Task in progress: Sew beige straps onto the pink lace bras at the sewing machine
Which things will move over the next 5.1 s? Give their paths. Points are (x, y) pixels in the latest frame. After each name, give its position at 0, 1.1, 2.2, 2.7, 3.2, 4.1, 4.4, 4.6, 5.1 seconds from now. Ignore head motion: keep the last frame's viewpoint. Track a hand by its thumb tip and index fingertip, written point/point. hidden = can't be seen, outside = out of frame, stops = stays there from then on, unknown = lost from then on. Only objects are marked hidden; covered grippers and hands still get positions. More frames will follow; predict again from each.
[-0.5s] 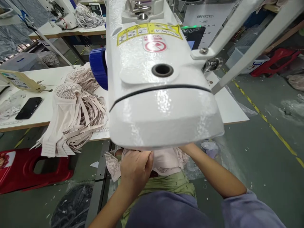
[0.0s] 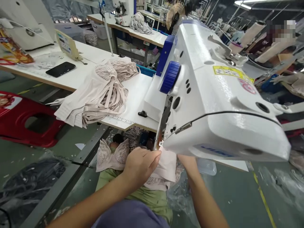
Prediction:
pink lace bra: (164, 167) (169, 172) outside (174, 209) (167, 199) (168, 212) (167, 199) (171, 204) (173, 195)
beige strap: hidden hidden hidden hidden (216, 126) (176, 173) (193, 174) (183, 167) (178, 160)
left hand: (159, 155)/(160, 155) (161, 158)/(163, 157) outside (182, 199)/(167, 200) (170, 179)/(157, 184) (177, 189)/(157, 193) (168, 179)/(152, 187) (169, 184)/(154, 192) (166, 178)/(174, 170)
right hand: (172, 144)/(168, 142) (177, 150)/(171, 151) unknown

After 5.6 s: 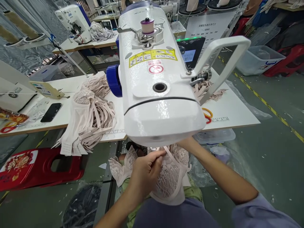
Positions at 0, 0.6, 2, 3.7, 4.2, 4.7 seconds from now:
pink lace bra: (170, 180) (170, 175) (170, 168) (175, 160) (169, 164) (167, 165)
beige strap: (169, 153) (170, 151) (164, 148) hidden (163, 148) (169, 150)
left hand: (160, 157)/(166, 152) (160, 151)/(165, 147) (155, 155)/(159, 150) (165, 159)/(165, 146) (155, 151)/(152, 144) (158, 152)/(147, 145)

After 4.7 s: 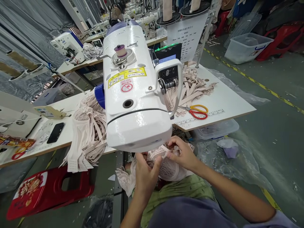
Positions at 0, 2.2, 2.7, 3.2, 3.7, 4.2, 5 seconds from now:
pink lace bra: (167, 167) (202, 204) (170, 169) (159, 169) (153, 177) (159, 172) (159, 169)
beige strap: (167, 152) hidden hidden hidden (172, 160) (167, 161) (171, 164)
right hand: (166, 152)/(169, 147) (198, 209)/(198, 207) (174, 155)/(170, 159) (169, 166)/(168, 165) (176, 160)/(178, 163) (168, 166)/(165, 167) (173, 172)/(174, 175)

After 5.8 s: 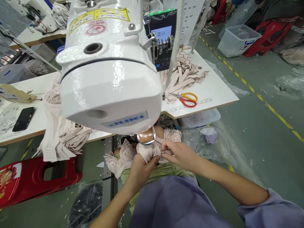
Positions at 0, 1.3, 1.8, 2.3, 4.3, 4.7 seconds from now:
pink lace bra: (149, 152) (149, 160) (140, 144) (140, 144) (160, 145) (152, 146)
beige strap: (160, 141) (155, 146) hidden hidden hidden hidden
left hand: (158, 156)/(158, 159) (108, 176)/(123, 143) (144, 152)/(148, 141) (145, 149)/(149, 137) (151, 146)/(147, 131) (149, 147)/(145, 132)
right hand: (163, 154)/(163, 152) (154, 152)/(150, 152) (150, 135)/(159, 132) (152, 132)/(149, 134) unknown

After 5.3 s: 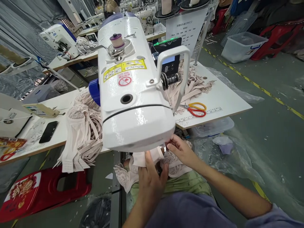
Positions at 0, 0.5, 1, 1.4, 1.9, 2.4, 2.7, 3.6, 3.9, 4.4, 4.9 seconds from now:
pink lace bra: (154, 158) (180, 190) (161, 173) (160, 171) (165, 166) (154, 170) (155, 172) (151, 174) (149, 172) (151, 171) (174, 168)
beige strap: hidden hidden (156, 166) (158, 168) (152, 162) (150, 163) (151, 163) (144, 165) (144, 165) (153, 172) hidden
red and yellow scissors: (195, 110) (195, 110) (195, 110) (195, 110) (195, 110) (199, 148) (171, 180) (161, 180) (170, 177) hidden hidden
left hand: (165, 163)/(147, 150) (175, 185)/(175, 181) (155, 166)/(157, 178) (159, 170)/(160, 180) (157, 162)/(156, 173) (151, 161)/(155, 166) (154, 162)/(156, 170) (150, 164)/(151, 171) (147, 164)/(146, 174) (155, 168)/(158, 175) (171, 184)/(171, 160)
right hand: (165, 144)/(165, 144) (174, 185)/(178, 194) (161, 167)/(158, 160) (161, 168)/(161, 167) (183, 133)/(178, 133) (202, 146)/(198, 139) (180, 178)/(174, 168) (171, 178)/(165, 167) (179, 175)/(173, 169) (175, 155)/(171, 146) (175, 154)/(175, 158)

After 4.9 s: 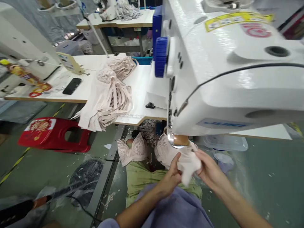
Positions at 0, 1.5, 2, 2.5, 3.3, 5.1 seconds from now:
pink lace bra: (186, 162) (168, 147) (168, 148) (166, 146) (175, 147) hidden
left hand: (182, 175)/(181, 154) (176, 155)/(175, 136) (173, 157)/(173, 139) (177, 157)/(177, 139) (183, 163)/(175, 140) unknown
right hand: (195, 150)/(191, 154) (184, 120)/(178, 122) (190, 122)/(186, 120) unknown

